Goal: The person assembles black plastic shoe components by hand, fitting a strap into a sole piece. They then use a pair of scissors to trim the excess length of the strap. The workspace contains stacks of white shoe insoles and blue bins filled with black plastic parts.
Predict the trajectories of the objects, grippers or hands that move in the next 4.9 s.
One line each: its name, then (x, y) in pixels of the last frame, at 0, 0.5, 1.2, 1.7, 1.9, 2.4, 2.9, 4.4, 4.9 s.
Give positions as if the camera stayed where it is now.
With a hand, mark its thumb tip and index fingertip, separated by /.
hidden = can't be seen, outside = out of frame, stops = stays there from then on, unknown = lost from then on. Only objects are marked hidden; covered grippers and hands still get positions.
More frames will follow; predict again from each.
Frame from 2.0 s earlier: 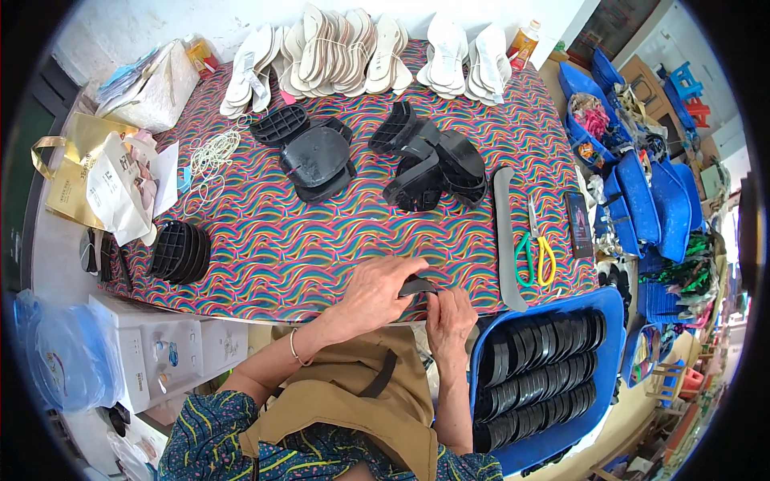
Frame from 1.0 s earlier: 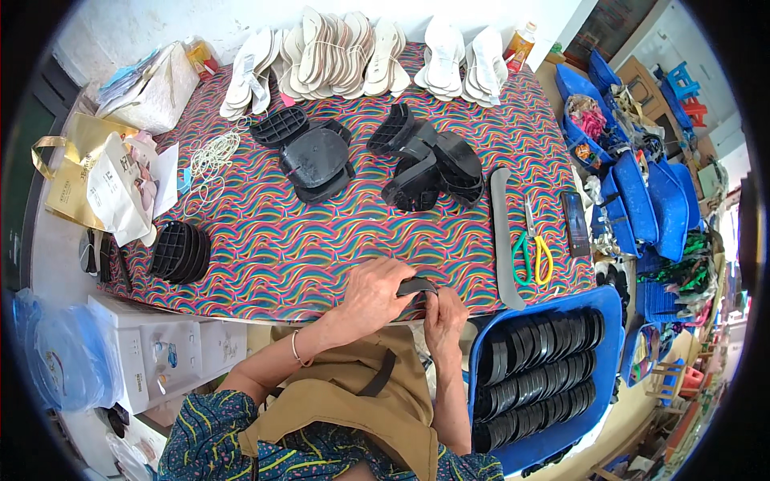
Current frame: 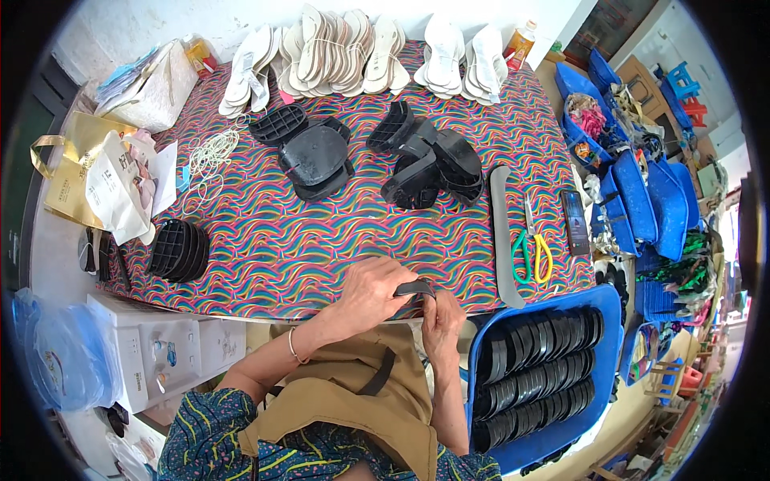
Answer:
black plastic sole piece with strap wrapped around it: (411, 296) (423, 322) (431, 290) (436, 301) (439, 304) (428, 314) (434, 319) (411, 328) (404, 328)
left hand: (410, 292)/(414, 277) (404, 330)/(420, 324) (399, 281)/(405, 275) (410, 276)/(419, 282) (417, 286)/(415, 287) (410, 288)/(410, 290) (424, 291)/(421, 295) (424, 309)/(416, 305) (417, 310)/(420, 304)
right hand: (426, 297)/(431, 304) (451, 290)/(422, 285) (466, 310)/(452, 285) (478, 309)/(462, 287) (479, 307)/(463, 290) (467, 303)/(447, 298) (473, 302)/(454, 308) (449, 294)/(425, 305) (434, 301)/(424, 312)

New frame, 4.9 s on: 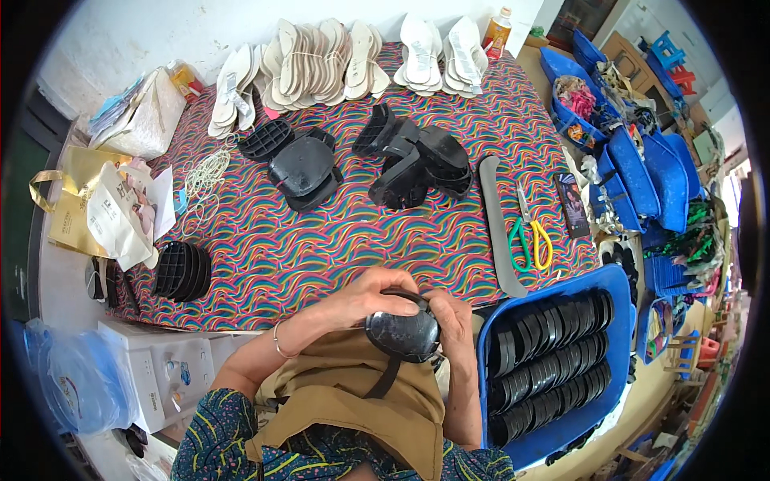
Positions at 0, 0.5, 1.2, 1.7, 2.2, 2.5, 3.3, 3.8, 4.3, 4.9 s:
black plastic sole piece with strap wrapped around it: (403, 327) (390, 315) (397, 305) (411, 302) (429, 291) (433, 290) (421, 270) (415, 265) stops
left hand: (414, 308)/(417, 302) (400, 288)/(400, 285) (397, 267)/(416, 270) (416, 272)/(420, 265) (415, 262)/(424, 251) (428, 272)/(436, 253) (421, 299)/(408, 232) (417, 298)/(399, 230) (417, 298)/(402, 239) (400, 267)/(394, 231)
right hand: (430, 297)/(423, 309) (411, 297)/(404, 295) (422, 291)/(413, 289) (436, 292)/(425, 287) (462, 285)/(442, 281) (468, 283)/(452, 278) (460, 257)/(436, 254) stops

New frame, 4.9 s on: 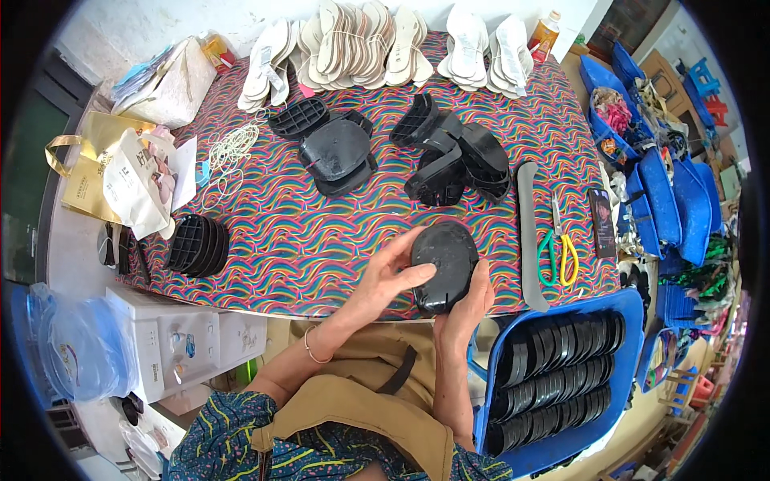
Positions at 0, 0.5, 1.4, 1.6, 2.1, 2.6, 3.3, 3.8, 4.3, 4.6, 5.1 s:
black plastic sole piece with strap wrapped around it: (443, 267) (397, 247) (390, 258) (391, 261) (390, 261) (397, 268) (396, 294) (398, 295) (407, 274) (404, 285) (409, 297)
left hand: (429, 268)/(426, 229) (388, 238)/(406, 210) (368, 244)/(406, 203) (368, 245)/(411, 207) (374, 254)/(410, 208) (389, 273)/(423, 222) (403, 308)/(419, 281) (413, 319)/(416, 265) (402, 311)/(393, 239) (382, 283)/(388, 243) (382, 288)/(402, 257)
right hand: (486, 262)/(463, 252) (410, 282)/(433, 244) (424, 296)/(414, 297) (423, 300)/(419, 310) (434, 289)/(431, 288) (432, 288)/(433, 292) (423, 276)/(419, 260) (405, 299)/(415, 258) (429, 286)/(432, 260) (441, 278)/(444, 255) (448, 270)/(444, 259)

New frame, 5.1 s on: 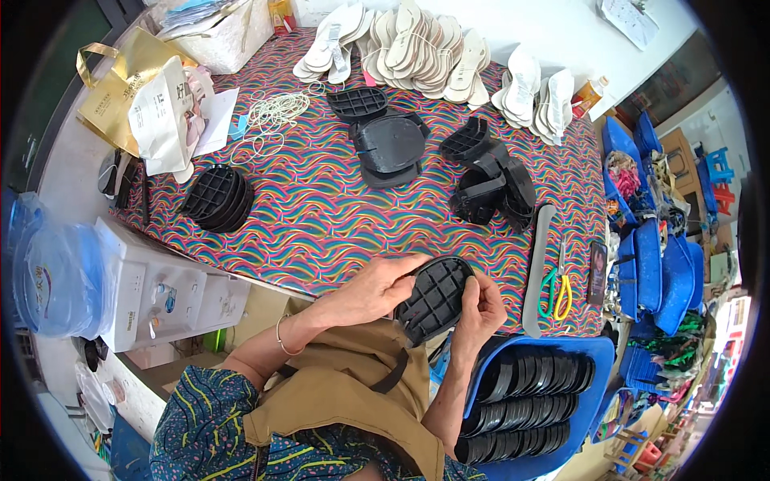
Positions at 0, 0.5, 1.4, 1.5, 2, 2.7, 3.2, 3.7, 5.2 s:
black plastic sole piece with strap wrapped around it: (433, 298) (434, 302) (412, 287) (401, 279) (205, 183) (211, 194) (211, 195) hidden hidden
stack of black plastic sole pieces: (219, 198) (219, 198) (219, 198) (219, 198) (219, 198) (219, 198) (219, 198) (214, 210) (460, 274)
left hand: (415, 284)/(437, 259) (420, 276)/(436, 256) (409, 260)/(412, 253) (394, 254)/(398, 245) (190, 159)/(199, 159) (202, 175)/(207, 177) (199, 179)/(199, 169) (187, 195)/(193, 183) (450, 295)/(450, 244)
right hand: (472, 281)/(470, 271) (472, 290)/(476, 277) (454, 272)/(451, 256) (452, 271)/(451, 252) (374, 272)/(365, 265) (285, 248)/(279, 243) (260, 230)/(259, 222) (231, 210)/(246, 193) (454, 286)/(487, 259)

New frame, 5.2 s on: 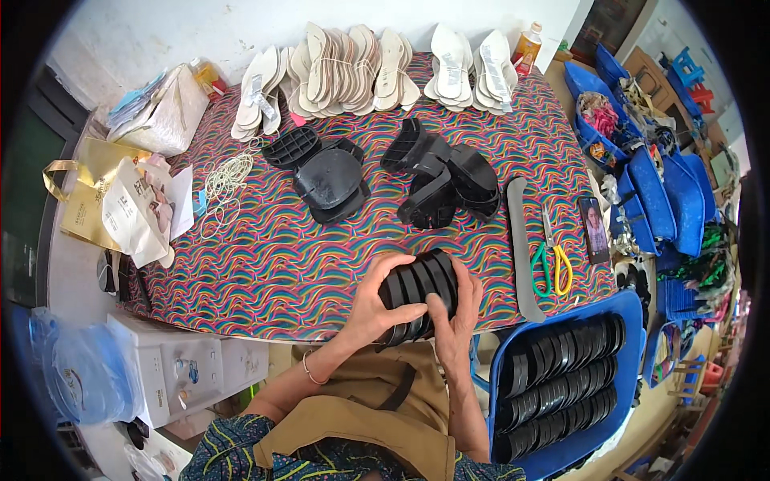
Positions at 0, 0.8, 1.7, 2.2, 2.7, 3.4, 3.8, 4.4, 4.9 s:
stack of black plastic sole pieces: (416, 292) (423, 295) (467, 318) (500, 331) (638, 346) (609, 329) stops
left hand: (424, 311)/(411, 259) (418, 315)/(416, 248) (410, 281)/(418, 254) (416, 302)/(425, 272) (424, 314)/(431, 303) (424, 314)/(429, 307) stops
right hand: (429, 299)/(457, 262) (447, 290)/(449, 267) (387, 315)/(440, 261) (449, 336)/(498, 284) (623, 352)/(660, 351) (590, 336)/(621, 318) (588, 323)/(618, 314) (590, 314)/(616, 313) (593, 316)/(616, 313)

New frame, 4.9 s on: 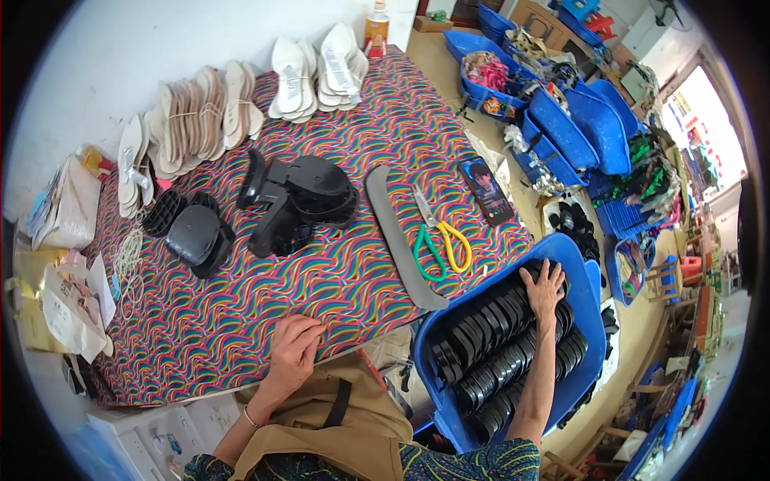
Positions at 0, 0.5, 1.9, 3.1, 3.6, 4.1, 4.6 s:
long grey curved strap: (395, 240) (395, 240) (394, 234) (394, 232) (392, 233) (402, 235) (416, 242)
left hand: (318, 338)/(322, 330) (320, 338)/(323, 331) (319, 335)/(323, 330) (377, 274)/(381, 266) (375, 272)/(381, 265) (383, 257)/(389, 240) (399, 262)/(399, 229)
right hand: (522, 273)/(548, 261) (526, 274)/(547, 264) (393, 253)/(408, 246) (393, 254)/(405, 235) (395, 252)/(407, 237) (396, 253)/(403, 243) (420, 258)/(417, 240)

